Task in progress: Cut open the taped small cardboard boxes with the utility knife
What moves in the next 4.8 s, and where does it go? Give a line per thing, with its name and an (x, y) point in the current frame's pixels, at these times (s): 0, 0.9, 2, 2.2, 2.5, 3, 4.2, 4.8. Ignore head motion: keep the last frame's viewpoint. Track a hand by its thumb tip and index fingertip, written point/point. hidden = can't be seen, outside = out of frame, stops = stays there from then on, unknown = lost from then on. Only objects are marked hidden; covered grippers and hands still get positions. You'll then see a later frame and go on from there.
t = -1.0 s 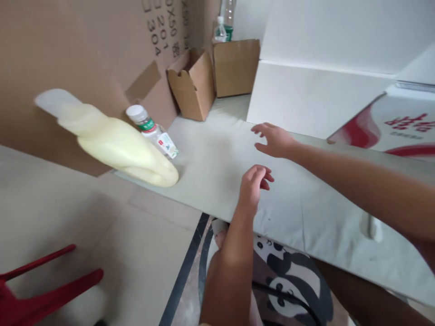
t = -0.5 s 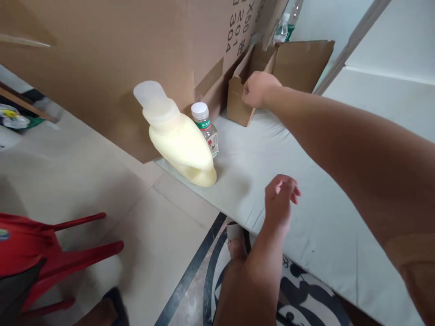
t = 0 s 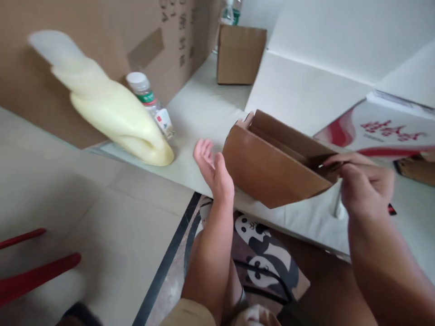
small brown cardboard box: (279, 161) (319, 185) (288, 181) (294, 165) (325, 174) (326, 188) (329, 186) (327, 182)
white utility knife: (339, 207) (339, 207) (339, 207) (339, 207) (339, 207) (339, 207) outside (431, 268)
left hand: (216, 153)/(207, 142) (312, 192)/(289, 176) (285, 177)/(281, 164) (278, 167)/(273, 164) (301, 192)/(297, 204) (364, 232)/(354, 210) (370, 230)/(356, 218) (367, 227)/(359, 217)
right hand: (338, 162)/(332, 183) (390, 200)/(406, 187) (369, 203)/(351, 194) (357, 216)/(332, 195) (399, 249)/(395, 217) (364, 213)/(356, 195) outside outside/(419, 258)

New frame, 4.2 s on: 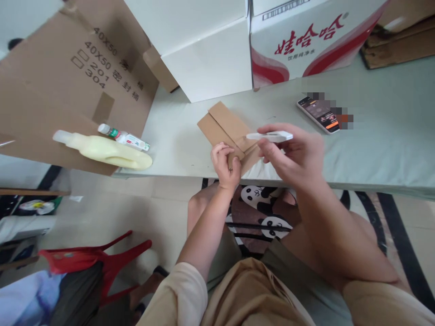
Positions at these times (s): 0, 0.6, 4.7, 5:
small brown cardboard box: (228, 136) (225, 134) (228, 130) (237, 122)
white utility knife: (269, 137) (262, 167) hidden hidden
left hand: (235, 157)/(234, 153) (237, 156)/(235, 151) (200, 131)/(204, 128) (205, 124)/(210, 124)
right hand: (257, 141)/(256, 137) (255, 157)/(250, 163) (279, 124)/(274, 128) (271, 129)/(276, 135)

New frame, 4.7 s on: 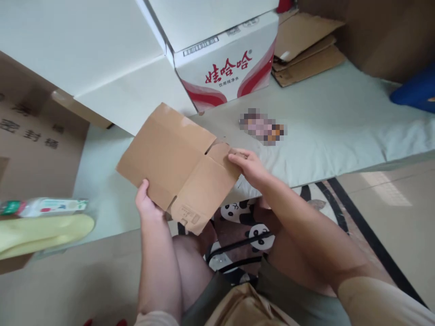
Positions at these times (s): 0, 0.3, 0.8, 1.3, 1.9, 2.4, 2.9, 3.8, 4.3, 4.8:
small brown cardboard box: (180, 168) (196, 157) (379, 112) (296, 42) stops
small brown cardboard box: (85, 110) (85, 110) (85, 110) (85, 110) (85, 110) (85, 110) (85, 110) (85, 110) (95, 152) (171, 193)
left hand: (147, 177)/(153, 172) (152, 168)/(159, 165) (143, 175)/(155, 174) (133, 179)/(144, 178) (112, 198)/(118, 196) (100, 216)/(101, 216) (89, 229)/(91, 231) (95, 223)/(95, 226) (83, 234)/(83, 236) (75, 220)/(91, 207)
right hand: (226, 155)/(225, 157) (220, 162)/(229, 163) (375, 182)/(415, 192) (273, 98)/(283, 101) (195, 154)/(195, 155) (116, 172)/(121, 167) (156, 191)/(155, 186) (109, 174)/(105, 157) (92, 180)/(97, 169) (158, 205)/(152, 186)

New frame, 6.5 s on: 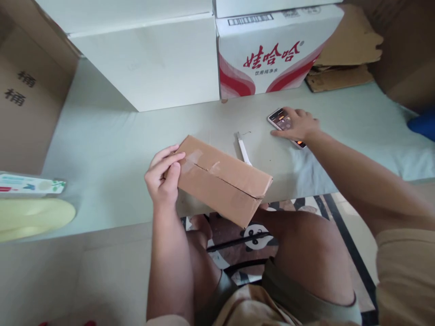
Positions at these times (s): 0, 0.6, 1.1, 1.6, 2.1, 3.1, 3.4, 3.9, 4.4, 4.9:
small brown cardboard box: (222, 180) (222, 181) (221, 181) (218, 184) (195, 199) hidden hidden (224, 169) (271, 195) (281, 195)
white utility knife: (243, 150) (243, 150) (243, 150) (243, 150) (243, 150) (243, 150) (243, 150) (244, 149) (261, 158) (252, 163)
smartphone: (287, 127) (287, 127) (292, 129) (291, 126) (287, 112) (292, 112) stops
right hand: (270, 134)/(282, 110) (272, 132)/(283, 110) (303, 129)/(298, 129) (291, 137)/(299, 121) (281, 128)/(291, 110) (233, 190)/(221, 156) (238, 174)/(225, 160) (246, 167)/(242, 162) (269, 170)/(256, 159) (257, 172)/(250, 162)

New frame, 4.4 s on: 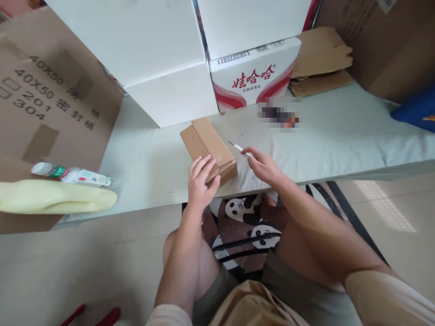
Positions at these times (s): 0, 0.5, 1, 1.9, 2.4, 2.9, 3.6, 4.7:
white utility knife: (243, 151) (237, 157) (242, 164) (242, 164) (238, 169) (244, 142) (224, 169) (215, 183)
left hand: (216, 175)/(215, 161) (220, 175)/(217, 163) (220, 173)/(218, 159) (221, 171)/(218, 159) (219, 172)/(214, 164) (222, 172)/(215, 164) stops
right hand: (250, 160)/(242, 154) (245, 165)/(241, 158) (263, 125)/(270, 106) (248, 153)/(249, 146) (242, 173)/(241, 164) (253, 159)/(251, 159) (241, 179)/(234, 171) (236, 189)/(226, 189)

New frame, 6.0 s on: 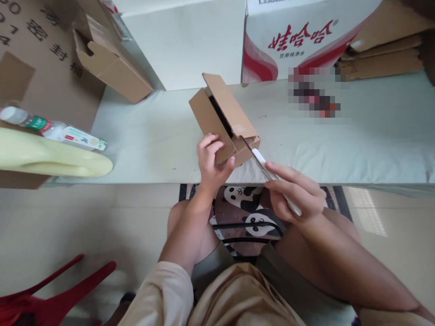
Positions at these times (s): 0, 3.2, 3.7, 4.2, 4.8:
small brown cardboard box: (224, 120) (225, 135) outside (378, 13) hidden
white utility knife: (273, 177) hidden (271, 142) stops
left hand: (233, 159)/(223, 145) (172, 129)/(182, 126) (155, 128)/(164, 127) (145, 133)/(154, 132) (111, 155)/(110, 153)
right hand: (274, 194)/(264, 194) (282, 147)/(284, 158) outside (341, 102)/(340, 101) (140, 100)/(137, 99)

